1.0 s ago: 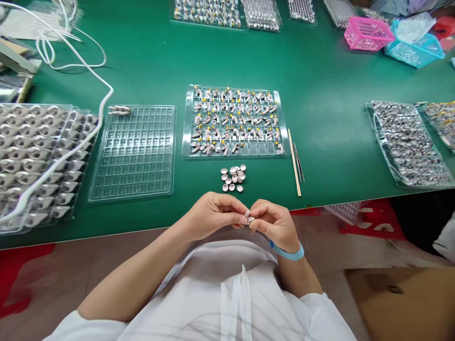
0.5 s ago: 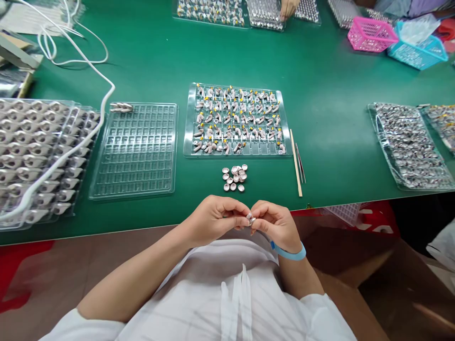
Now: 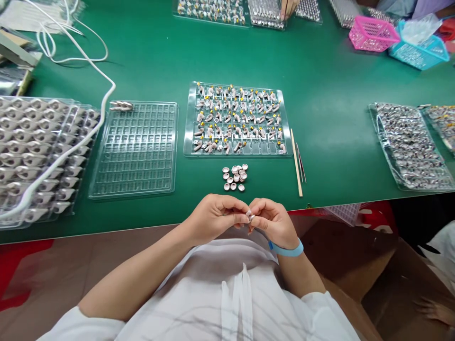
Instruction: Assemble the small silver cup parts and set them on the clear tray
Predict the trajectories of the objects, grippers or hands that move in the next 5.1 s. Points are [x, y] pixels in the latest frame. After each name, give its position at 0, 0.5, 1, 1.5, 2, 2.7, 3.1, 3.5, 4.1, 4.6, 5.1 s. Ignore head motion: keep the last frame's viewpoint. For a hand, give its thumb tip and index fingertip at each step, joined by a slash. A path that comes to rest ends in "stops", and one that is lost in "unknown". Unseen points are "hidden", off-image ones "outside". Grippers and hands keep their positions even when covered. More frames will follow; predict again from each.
small silver earbud-shaped part: [250, 217] [252, 210] [251, 211] [254, 207] [252, 207] [252, 208] [252, 210] [251, 211] [249, 210] [251, 212] [252, 215]
left hand: [250, 220]/[253, 220] [254, 210]/[250, 210] [249, 211]/[256, 209] [248, 208]/[258, 206] [248, 209]/[255, 205] [245, 212]/[257, 209] [244, 214]/[256, 209] [241, 215]/[256, 211] [237, 214]/[252, 210] [238, 217]/[257, 210] [253, 225]/[260, 203]
right hand: [252, 221]/[252, 216] [255, 210]/[253, 210] [256, 207]/[254, 214] [258, 206]/[256, 202] [256, 213]/[252, 206] [258, 215]/[253, 206] [255, 216]/[251, 207] [254, 216]/[251, 210] [252, 218]/[247, 207] [252, 218]/[249, 212] [257, 221]/[251, 215]

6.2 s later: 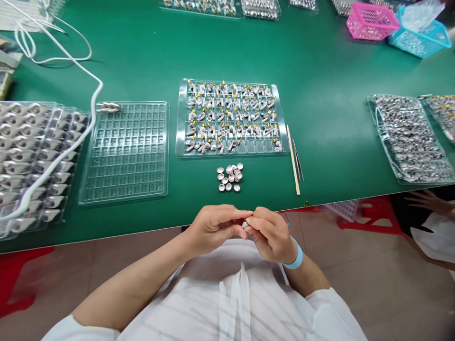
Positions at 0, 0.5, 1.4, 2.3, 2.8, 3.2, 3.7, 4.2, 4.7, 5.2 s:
small silver earbud-shaped part: [245, 224] [243, 218] [249, 210] [248, 216] [245, 222] [245, 222] [248, 228] [247, 231] [243, 230] [241, 221]
left hand: [247, 229]/[259, 215] [245, 224]/[254, 211] [244, 216]/[254, 210] [242, 219]/[249, 218] [245, 225]/[244, 211] [246, 224]/[247, 228] [248, 231]/[247, 236] [246, 231]/[245, 237] [243, 231]/[245, 234] [240, 222]/[240, 227]
right hand: [252, 231]/[244, 229] [248, 224]/[241, 225] [254, 217]/[248, 206] [251, 223]/[243, 207] [248, 230]/[241, 213] [249, 230]/[241, 211] [250, 238]/[242, 217] [250, 239]/[242, 219] [247, 237]/[240, 216] [243, 227]/[238, 208]

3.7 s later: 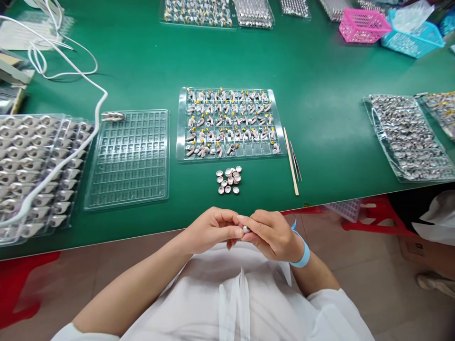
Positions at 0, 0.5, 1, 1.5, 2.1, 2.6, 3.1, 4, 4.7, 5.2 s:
small silver earbud-shaped part: [246, 229] [245, 232] [242, 231] [239, 222] [242, 217] [241, 212] [244, 215] [243, 216] [246, 213] [248, 215]
left hand: [246, 231]/[246, 237] [244, 232]/[244, 238] [242, 232]/[244, 235] [239, 223]/[239, 229] [243, 217]/[244, 219] [243, 213]/[244, 216] [244, 217]/[244, 219] [244, 216]/[246, 211] [239, 219]/[249, 216] [241, 222]/[250, 219]
right hand: [249, 238]/[240, 218] [248, 239]/[240, 220] [245, 238]/[238, 217] [242, 229]/[235, 209] [244, 225]/[239, 206] [246, 223]/[242, 204] stops

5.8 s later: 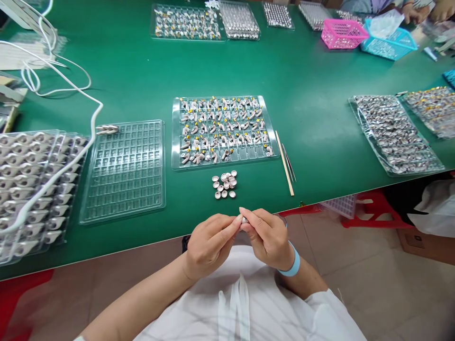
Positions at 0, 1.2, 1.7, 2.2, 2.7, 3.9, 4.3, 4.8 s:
small silver earbud-shaped part: [244, 220] [244, 234] [245, 234] [245, 231] [242, 231] [243, 223] [244, 226] [245, 228]
left hand: [235, 230]/[246, 222] [249, 246]/[255, 222] [244, 241]/[250, 221] [246, 256]/[252, 217] [247, 240]/[253, 220] [244, 222]/[245, 221] [241, 228]/[242, 226] [239, 234]/[248, 227]
right hand: [247, 227]/[240, 210] [250, 240]/[240, 232] [249, 244]/[238, 231] [246, 240]/[239, 231] [246, 236]/[238, 228] [249, 228]/[241, 215] [250, 235]/[248, 220] [249, 233]/[247, 224]

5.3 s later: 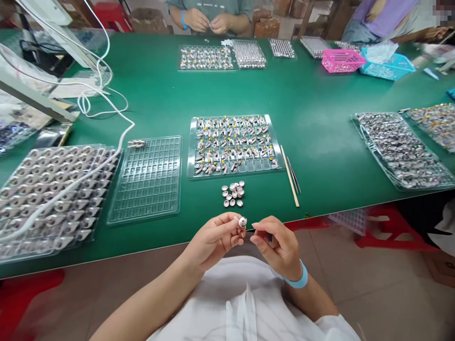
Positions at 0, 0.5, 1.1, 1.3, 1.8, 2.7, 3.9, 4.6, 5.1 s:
small silver earbud-shaped part: [242, 223] [237, 223] [142, 163] [134, 140] [142, 141] [145, 144] stops
small silver part with yellow tab: [274, 163] [274, 163] [274, 163] [274, 163] [274, 163] [274, 163] [274, 163] [275, 162] [247, 217]
left hand: [241, 220]/[243, 225] [235, 222]/[235, 224] [141, 168]/[146, 166] [132, 142]/[132, 144] [146, 141]/[142, 141] [144, 146]/[139, 145] [237, 202]/[246, 190] [232, 199]/[238, 192] [243, 225]/[248, 218]
right hand: [255, 239]/[254, 229] [251, 237]/[248, 230] [254, 215]/[248, 211] [253, 215]/[248, 210] [253, 219]/[249, 211] [252, 219]/[248, 211] [276, 187]/[268, 180] [278, 164]/[277, 166] [254, 216]/[252, 215]

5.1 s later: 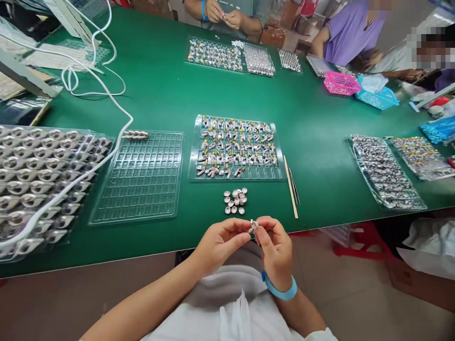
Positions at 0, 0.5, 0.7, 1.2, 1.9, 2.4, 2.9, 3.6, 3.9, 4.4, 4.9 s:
small silver part with yellow tab: [254, 228] [247, 234] [252, 231] [251, 231] [252, 230] [246, 239] [250, 243] [261, 236] [258, 237] [247, 235] [246, 239]
small round silver cup: [227, 210] [227, 210] [227, 210] [227, 210] [227, 210] [227, 210] [227, 210] [227, 210] [228, 210] [243, 231] [244, 239]
left hand: [250, 237]/[253, 228] [245, 232]/[243, 228] [243, 235]/[247, 232] [245, 233]/[254, 229] [243, 231]/[247, 234] [239, 239]/[244, 245] [227, 229]/[230, 234] [230, 213]/[227, 207] [229, 211]/[227, 210] [241, 226]/[246, 221] [242, 233]/[251, 228]
right hand: [259, 227]/[257, 226] [257, 240]/[255, 236] [254, 243]/[253, 228] [255, 233]/[253, 233] [256, 231]/[257, 236] [248, 237]/[250, 242] [253, 241]/[255, 248] [264, 233]/[266, 240] [262, 233]/[264, 240] [252, 239]/[250, 242] [252, 240]/[252, 246]

